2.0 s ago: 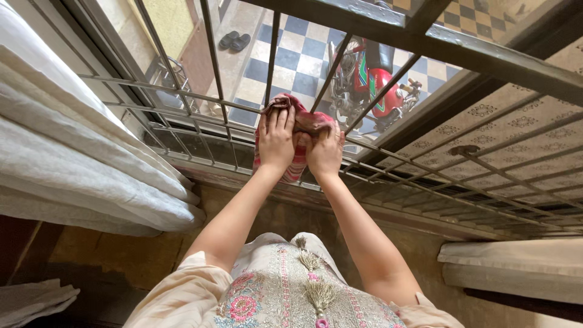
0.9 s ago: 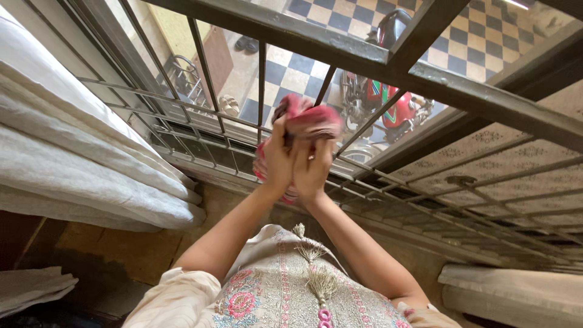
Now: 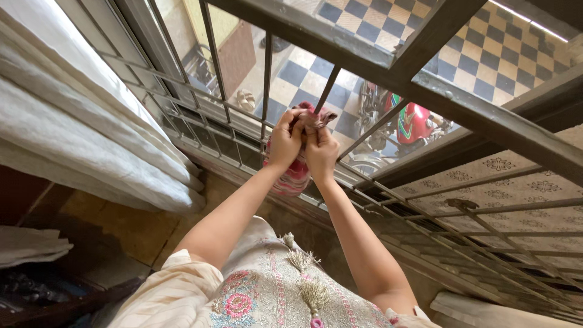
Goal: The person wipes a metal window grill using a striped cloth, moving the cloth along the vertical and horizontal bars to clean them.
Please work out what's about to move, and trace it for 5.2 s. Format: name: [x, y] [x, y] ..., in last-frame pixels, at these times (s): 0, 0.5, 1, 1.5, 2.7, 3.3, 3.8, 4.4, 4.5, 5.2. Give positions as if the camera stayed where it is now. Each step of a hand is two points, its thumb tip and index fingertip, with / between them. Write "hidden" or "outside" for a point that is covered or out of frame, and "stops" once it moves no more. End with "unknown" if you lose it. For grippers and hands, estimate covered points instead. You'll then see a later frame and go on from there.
red and pink striped cloth: [299, 148] [292, 153] [288, 165] [257, 174] [266, 155] [272, 163] [272, 166] [254, 165] [253, 168] [280, 144]
left hand: [302, 120]/[305, 110] [291, 139]/[294, 126] [280, 163]/[281, 161] [253, 172]/[244, 172] [282, 128]/[288, 114] [280, 153]/[282, 139] [272, 166]/[275, 158] [257, 161]/[247, 156] [255, 159]/[248, 152] [303, 102]/[313, 76]
right hand: [310, 126]/[308, 121] [302, 144]/[303, 138] [293, 171]/[295, 165] [260, 176]/[260, 172] [295, 127]/[291, 120] [284, 148]/[291, 147] [280, 165]/[290, 162] [266, 154]/[270, 148] [270, 154]/[275, 147] [324, 101]/[324, 93]

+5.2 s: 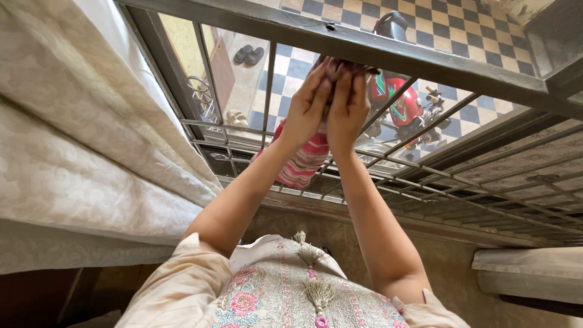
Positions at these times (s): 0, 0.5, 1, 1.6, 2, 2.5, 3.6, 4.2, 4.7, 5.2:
red and pink striped cloth: [312, 129] [296, 151] [292, 149] [281, 147] [263, 149] [262, 115] [254, 145] [352, 123] [410, 45] [410, 54]
left hand: [325, 85]/[328, 59] [305, 135]/[308, 111] [308, 145]/[309, 119] [274, 148]/[271, 131] [258, 148]/[252, 138] [254, 62]/[243, 35] [271, 132]/[266, 117] [346, 95]/[356, 67] outside outside
right hand: [345, 78]/[343, 71] [316, 129]/[314, 127] [311, 140]/[315, 136] [279, 144]/[282, 132] [264, 143]/[267, 137] [276, 58]/[292, 36] [279, 129]/[280, 126] [387, 105]/[401, 93] outside outside

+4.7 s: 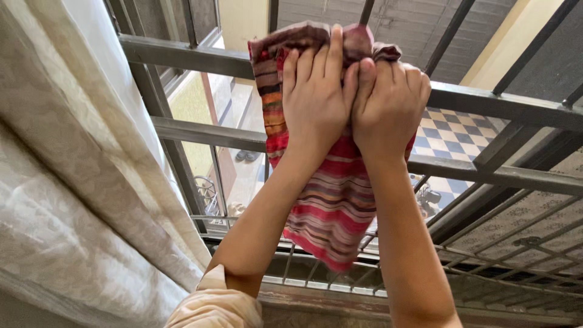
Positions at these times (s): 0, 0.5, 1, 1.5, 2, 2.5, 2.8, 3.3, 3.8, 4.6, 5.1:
red and pink striped cloth: [330, 146] [333, 150] [360, 158] [381, 158] [358, 162] [371, 158] [393, 157] [420, 157] [459, 149] [470, 162] [458, 180]
left hand: [356, 64]/[335, 26] [344, 95]/[353, 66] [391, 117]/[423, 87] [413, 116]/[437, 72] [370, 128]/[391, 87] [392, 129]/[443, 92] [427, 125]/[449, 88] [458, 133]/[502, 89] [492, 111]/[498, 66] [504, 112]/[519, 74] [490, 138]/[524, 101]
right hand: [369, 63]/[375, 63] [363, 95]/[381, 80] [408, 110]/[441, 94] [434, 122]/[445, 90] [396, 132]/[410, 114] [426, 125]/[435, 115] [454, 118]/[462, 111] [488, 119]/[492, 112] [528, 102]/[529, 89] [545, 109]/[547, 96] [527, 136]/[534, 118]

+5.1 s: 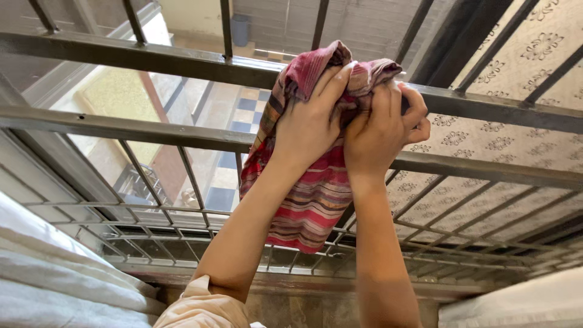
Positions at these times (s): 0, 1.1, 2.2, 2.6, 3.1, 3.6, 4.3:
red and pink striped cloth: [312, 148] [287, 150] [328, 145] [326, 149] [328, 146] [350, 148] [371, 150]
left hand: [337, 105]/[349, 64] [320, 117]/[333, 78] [335, 104]/[349, 51] [350, 98]/[350, 53] [342, 97]/[349, 69] [381, 110]/[402, 77] [409, 97]/[414, 61]
right hand: [369, 101]/[372, 83] [348, 112]/[361, 92] [367, 90]/[378, 56] [370, 73]/[368, 75] [359, 92]/[378, 71] [410, 99]/[418, 80] [429, 98]/[438, 80]

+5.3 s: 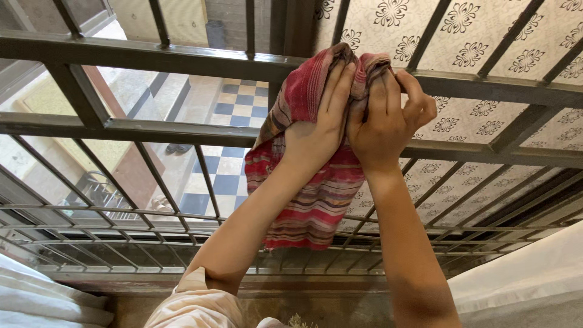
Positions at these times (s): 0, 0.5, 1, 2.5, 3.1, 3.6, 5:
red and pink striped cloth: [315, 148] [339, 140] [357, 147] [311, 150] [340, 158] [346, 152] [417, 143]
left hand: [342, 103]/[350, 60] [364, 74]/[368, 38] [387, 88]/[381, 50] [346, 104]/[369, 74] [363, 109]/[373, 70] [386, 100]/[379, 58] [448, 87]/[443, 46]
right hand: [362, 93]/[375, 78] [403, 65]/[404, 37] [403, 78]/[402, 43] [374, 106]/[384, 86] [398, 95]/[400, 77] [397, 82]/[413, 62] [467, 68]/[464, 43]

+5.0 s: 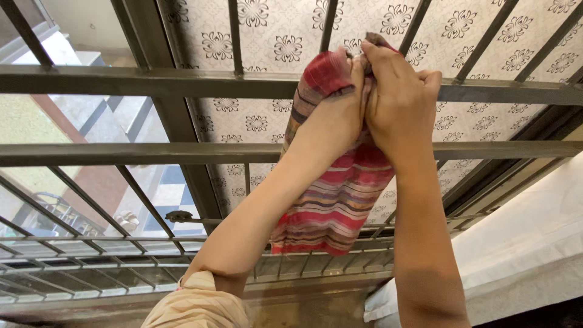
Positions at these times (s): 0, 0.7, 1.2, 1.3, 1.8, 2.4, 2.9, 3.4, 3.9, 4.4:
red and pink striped cloth: [339, 150] [333, 143] [340, 147] [349, 144] [372, 139] [374, 143] [328, 163] [305, 173] [269, 169] [253, 116]
left hand: [365, 92]/[354, 51] [365, 86]/[358, 53] [381, 98]/[392, 65] [389, 95]/[398, 62] [404, 76]/[410, 38] [407, 91]/[415, 61] [336, 103]/[326, 67] [309, 111]/[311, 79] [264, 119]/[265, 102] [251, 35]/outside
right hand: [374, 74]/[368, 49] [373, 83]/[375, 56] [385, 89]/[403, 74] [396, 87]/[416, 68] [422, 53]/[435, 38] [430, 68]/[442, 56] [357, 98]/[388, 46] [344, 114]/[339, 78] [300, 122]/[292, 73] [296, 27]/outside

